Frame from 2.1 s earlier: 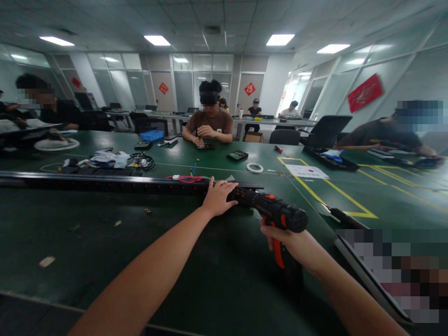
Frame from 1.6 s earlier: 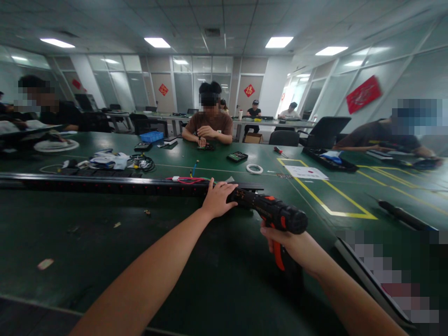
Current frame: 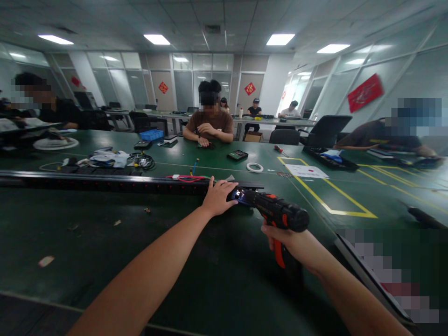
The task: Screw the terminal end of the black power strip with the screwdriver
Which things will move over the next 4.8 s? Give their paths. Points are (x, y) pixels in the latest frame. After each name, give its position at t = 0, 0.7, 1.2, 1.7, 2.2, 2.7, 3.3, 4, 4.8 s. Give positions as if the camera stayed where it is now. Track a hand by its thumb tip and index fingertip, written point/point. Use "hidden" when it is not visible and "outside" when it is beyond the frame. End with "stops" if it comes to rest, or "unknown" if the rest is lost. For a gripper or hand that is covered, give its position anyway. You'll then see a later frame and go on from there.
right hand: (261, 226)/(263, 230) (261, 227)/(263, 230) (261, 226)/(264, 230) (260, 226)/(263, 230) (260, 224)/(260, 221) (260, 230)/(258, 220) (262, 233)/(259, 226) (264, 235)/(263, 227) (265, 235)/(264, 228)

